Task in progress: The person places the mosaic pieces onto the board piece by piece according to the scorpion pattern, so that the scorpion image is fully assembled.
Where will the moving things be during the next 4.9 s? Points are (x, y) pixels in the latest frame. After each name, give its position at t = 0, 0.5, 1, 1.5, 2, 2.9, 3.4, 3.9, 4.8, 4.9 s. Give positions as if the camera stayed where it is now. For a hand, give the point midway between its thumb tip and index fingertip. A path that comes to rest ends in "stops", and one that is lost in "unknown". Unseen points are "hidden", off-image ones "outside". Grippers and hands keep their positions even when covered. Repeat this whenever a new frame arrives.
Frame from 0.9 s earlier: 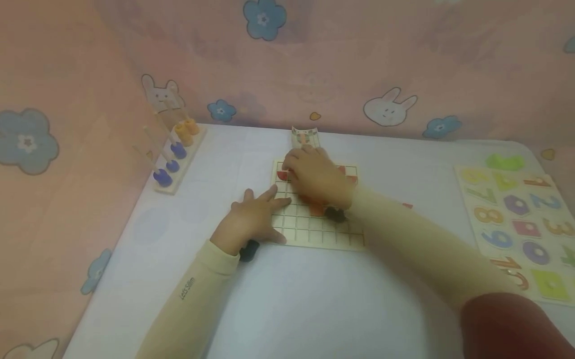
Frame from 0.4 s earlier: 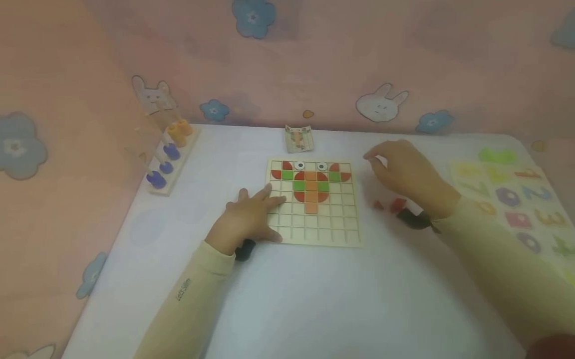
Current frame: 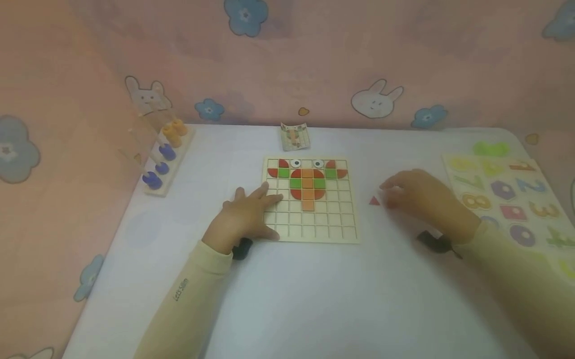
small red triangle tile: (375, 201) (373, 202) (371, 201) (353, 204) (341, 209) (321, 220) stops
right hand: (390, 192) (383, 205) (381, 205) (362, 209) (330, 225) (361, 206) (400, 203) unknown

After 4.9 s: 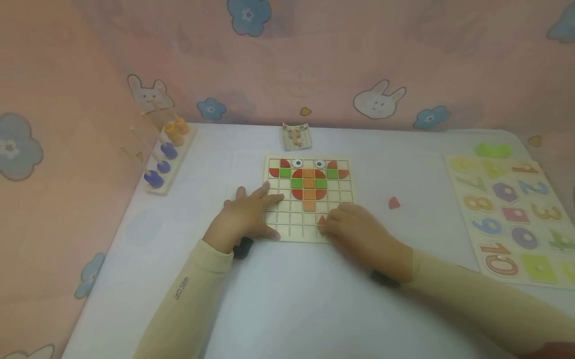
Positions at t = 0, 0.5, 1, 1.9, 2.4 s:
small red wedge tile: (394, 203) (394, 203) (393, 203) (314, 211) (307, 216)
right hand: (332, 233) (352, 208) (399, 205) (327, 220) (318, 221)

